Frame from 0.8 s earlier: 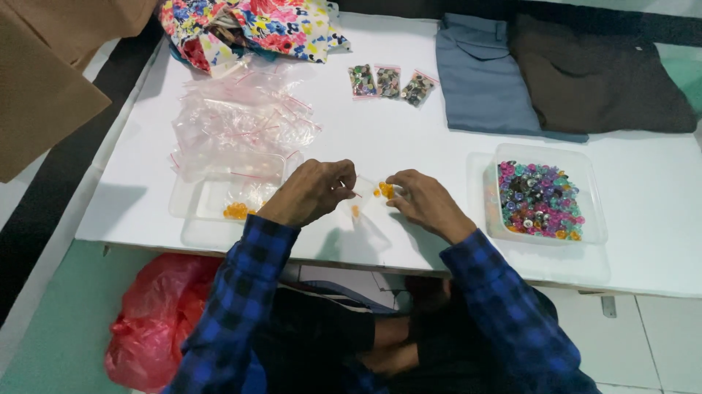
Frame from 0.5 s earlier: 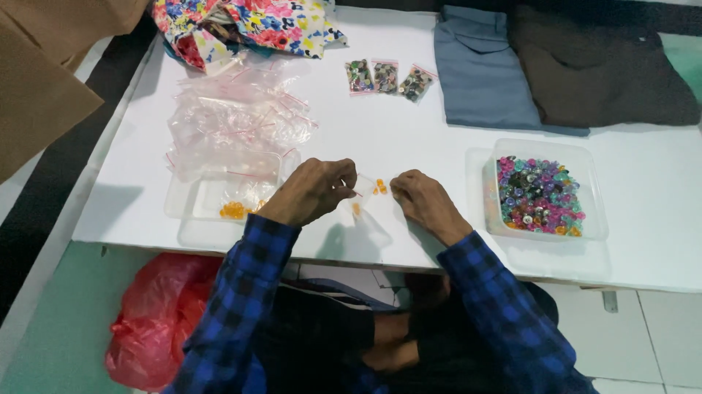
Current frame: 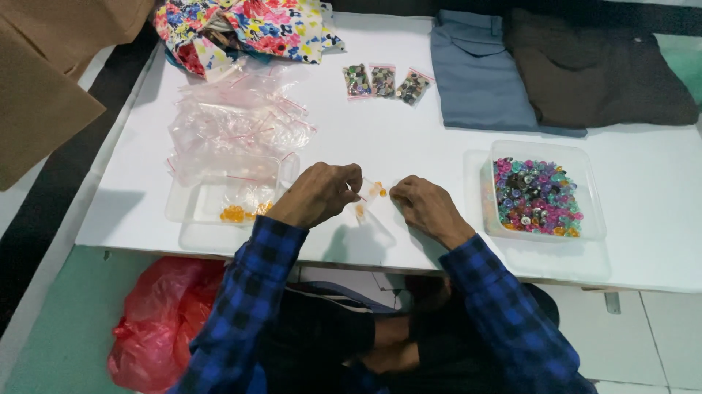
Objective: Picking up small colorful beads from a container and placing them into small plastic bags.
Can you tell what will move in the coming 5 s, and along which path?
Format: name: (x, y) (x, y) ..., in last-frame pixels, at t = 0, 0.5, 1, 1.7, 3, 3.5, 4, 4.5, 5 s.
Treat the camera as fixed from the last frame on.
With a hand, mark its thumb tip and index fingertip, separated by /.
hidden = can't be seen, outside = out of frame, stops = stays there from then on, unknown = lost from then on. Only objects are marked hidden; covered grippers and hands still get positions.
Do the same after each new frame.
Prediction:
small clear zip bag: (365, 198) (364, 197) (365, 202) (361, 195) (355, 194) (358, 198) (367, 202) (370, 201) (343, 191)
left hand: (351, 198)/(354, 193) (353, 193)/(353, 189) (358, 196)/(358, 188) (347, 191)/(349, 187) (344, 191)/(344, 186) (349, 192)/(348, 187) (358, 197)/(355, 189) (369, 196)/(363, 190) (333, 208)/(324, 186)
right hand: (400, 200)/(392, 197) (397, 189)/(394, 180) (372, 190)/(367, 174) (394, 193)/(390, 184) (373, 199)/(371, 193) (371, 184)/(366, 174) (353, 208)/(368, 158) (374, 205)/(369, 167) (358, 167)/(352, 159)

